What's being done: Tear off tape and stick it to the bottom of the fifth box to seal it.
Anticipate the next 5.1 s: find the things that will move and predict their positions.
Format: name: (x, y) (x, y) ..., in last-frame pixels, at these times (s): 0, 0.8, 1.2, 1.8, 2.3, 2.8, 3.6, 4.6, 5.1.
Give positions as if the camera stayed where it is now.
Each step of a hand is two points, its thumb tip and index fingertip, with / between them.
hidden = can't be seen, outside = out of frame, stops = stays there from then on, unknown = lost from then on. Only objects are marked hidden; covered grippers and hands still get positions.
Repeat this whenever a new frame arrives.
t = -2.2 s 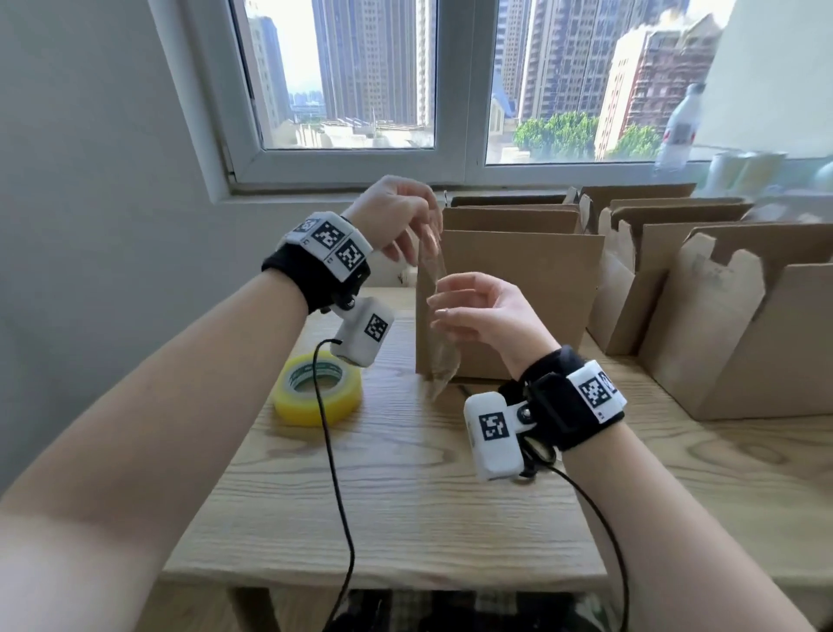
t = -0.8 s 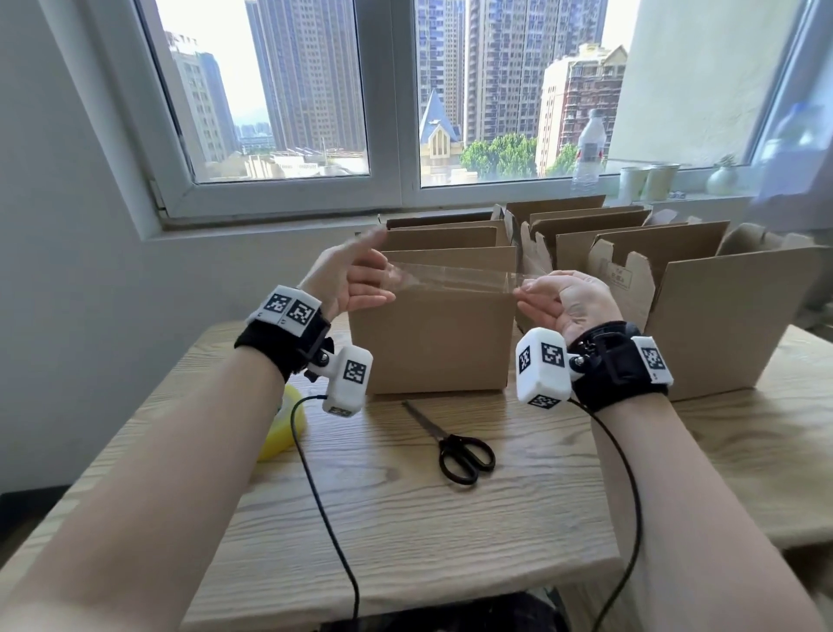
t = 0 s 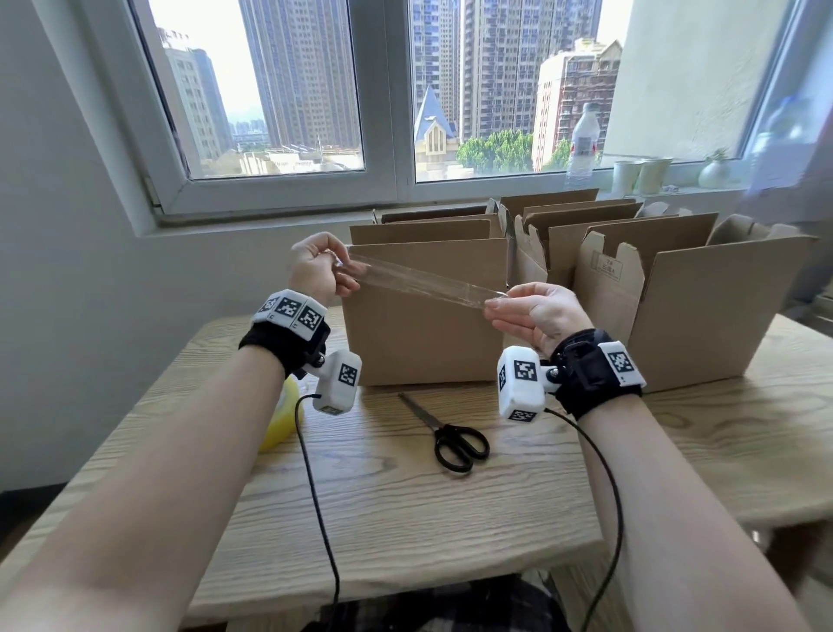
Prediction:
strip of clear tape: (419, 281) (401, 283) (386, 289) (365, 290) (335, 291) (326, 302) (323, 295) (403, 252) (434, 252)
brown cardboard box: (427, 309) (427, 309) (432, 312) (406, 312) (387, 322) (404, 307) (432, 306) (436, 299) (436, 299)
left hand: (325, 267)/(343, 261) (310, 263)/(329, 255) (294, 252)/(310, 253) (272, 244)/(300, 239) (291, 258)/(313, 253) (277, 296)/(300, 297) (224, 249)/(239, 244) (333, 214)/(348, 200) (362, 224)/(349, 232)
right hand: (490, 306)/(506, 295) (461, 301)/(469, 306) (450, 325)/(453, 318) (432, 317)/(447, 311) (356, 260)/(364, 247) (359, 259)/(378, 262) (400, 275)/(394, 259) (407, 338)/(445, 287) (536, 250)/(516, 248)

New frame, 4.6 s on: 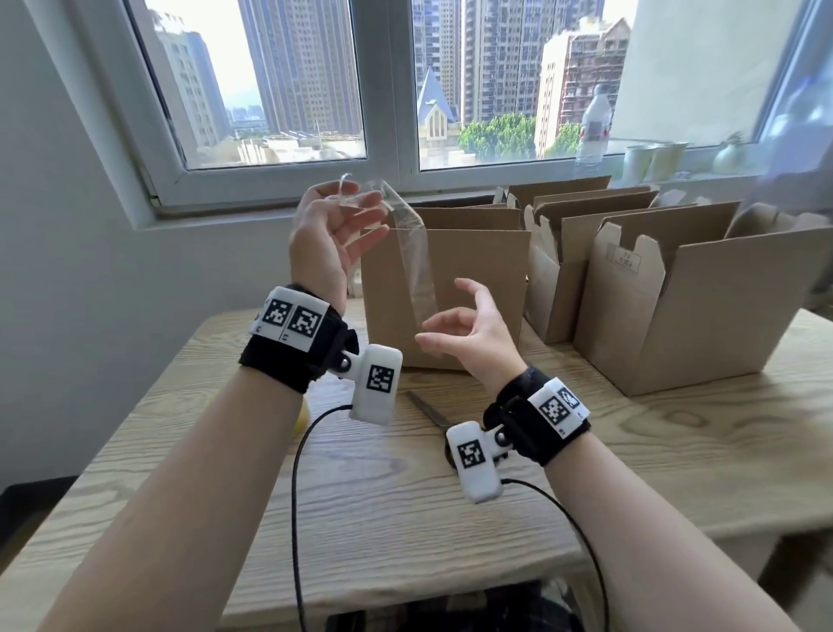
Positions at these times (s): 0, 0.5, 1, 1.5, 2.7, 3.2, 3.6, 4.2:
strip of clear tape: (413, 248) (445, 247) (448, 223) (449, 201) (402, 213) (370, 244) (373, 238) (377, 245)
brown cardboard box: (445, 295) (445, 295) (445, 295) (445, 295) (416, 314) (394, 325) stops
left hand: (338, 207)/(354, 192) (369, 217)/(355, 226) (351, 216)/(352, 208) (394, 227)/(360, 187) (363, 259)/(305, 200) (342, 278)/(279, 205) (352, 283)/(281, 203) (320, 265)/(270, 225)
right hand: (417, 337)/(455, 282) (553, 244)/(532, 242) (558, 222)/(552, 218) (545, 199)/(548, 199) (442, 224)/(467, 210) (450, 228)/(451, 232) (456, 224)/(454, 230) (481, 230)/(474, 232)

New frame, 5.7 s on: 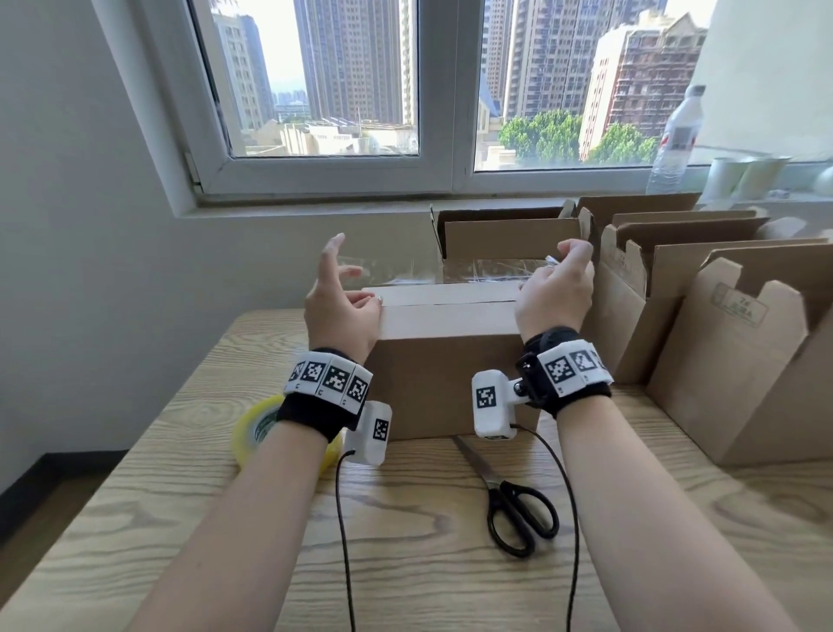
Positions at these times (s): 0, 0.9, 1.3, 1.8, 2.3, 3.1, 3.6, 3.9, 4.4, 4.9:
strip of clear tape: (442, 271) (420, 296) (435, 290) (439, 298) (442, 297) (463, 293) (461, 303) (465, 303) (460, 305) (450, 305)
left hand: (374, 295)/(340, 235) (315, 278)/(311, 289) (331, 285)/(335, 292) (338, 292)/(339, 297) (355, 307)/(352, 315) (403, 302)/(373, 281) (437, 318)/(375, 284) (437, 317)/(378, 285) (492, 316)/(447, 291) (527, 322)/(523, 297)
right hand: (558, 268)/(562, 247) (544, 289)/(542, 262) (576, 282)/(574, 260) (584, 285)/(586, 262) (585, 282)/(585, 261) (571, 281)/(576, 260) (566, 290)/(567, 272) (565, 297)/(563, 284) (557, 306)/(552, 294) (538, 309)/(539, 308)

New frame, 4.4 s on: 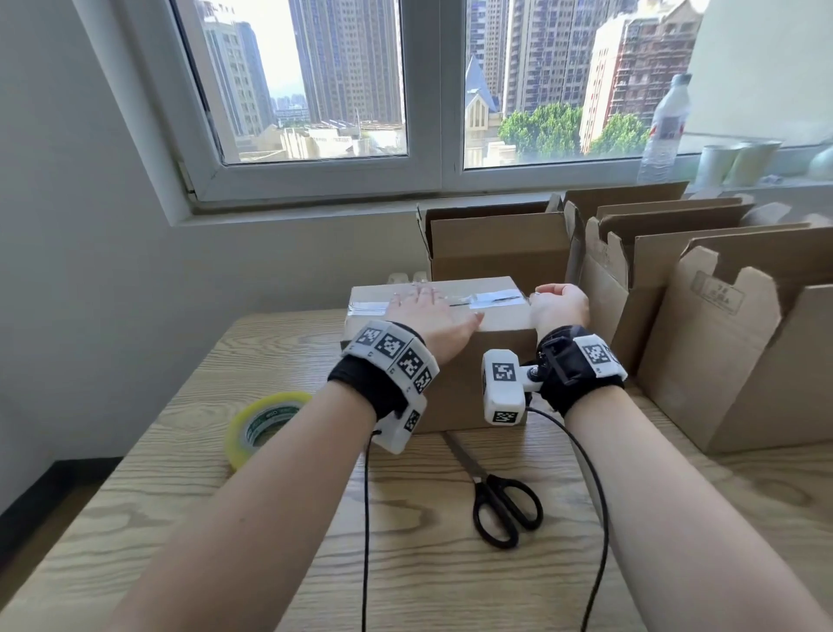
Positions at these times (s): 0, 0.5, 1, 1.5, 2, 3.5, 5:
brown cardboard box: (439, 354) (442, 351) (444, 354) (439, 354) (438, 355) (500, 318) (516, 314)
left hand: (474, 311)/(431, 289) (509, 316)/(507, 292) (510, 311)/(501, 285) (426, 297)/(386, 280) (368, 283)/(352, 302) (464, 268)/(429, 229) (434, 277)/(446, 277)
right hand: (541, 300)/(536, 288) (523, 303)/(524, 303) (540, 281)/(527, 271) (517, 301)/(506, 287) (521, 309)/(509, 326) (550, 278)/(540, 251) (474, 293)/(513, 258)

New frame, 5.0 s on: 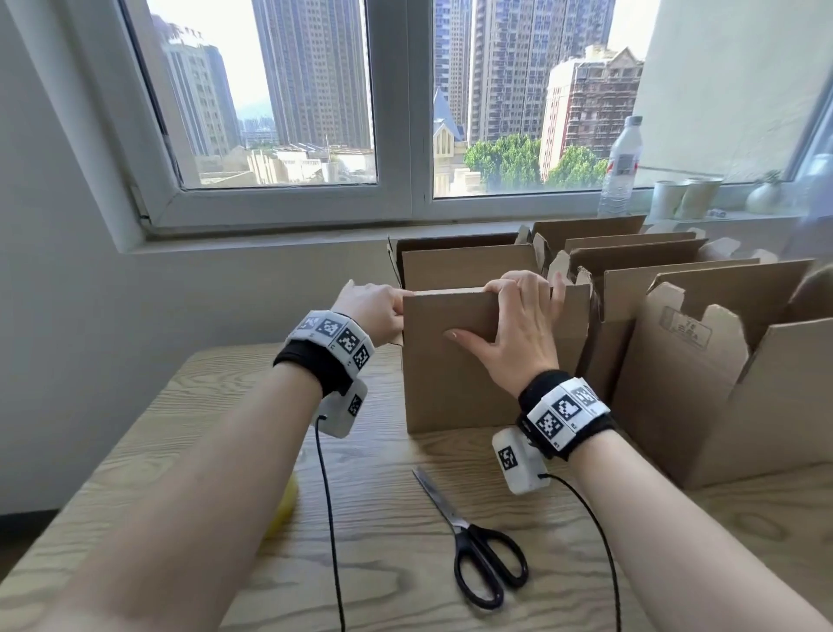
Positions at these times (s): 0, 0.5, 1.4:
left hand: (407, 312)/(419, 311) (419, 316)/(416, 269) (385, 261)/(385, 232)
right hand: (448, 329)/(487, 293) (456, 331)/(493, 296) (477, 222)/(506, 190)

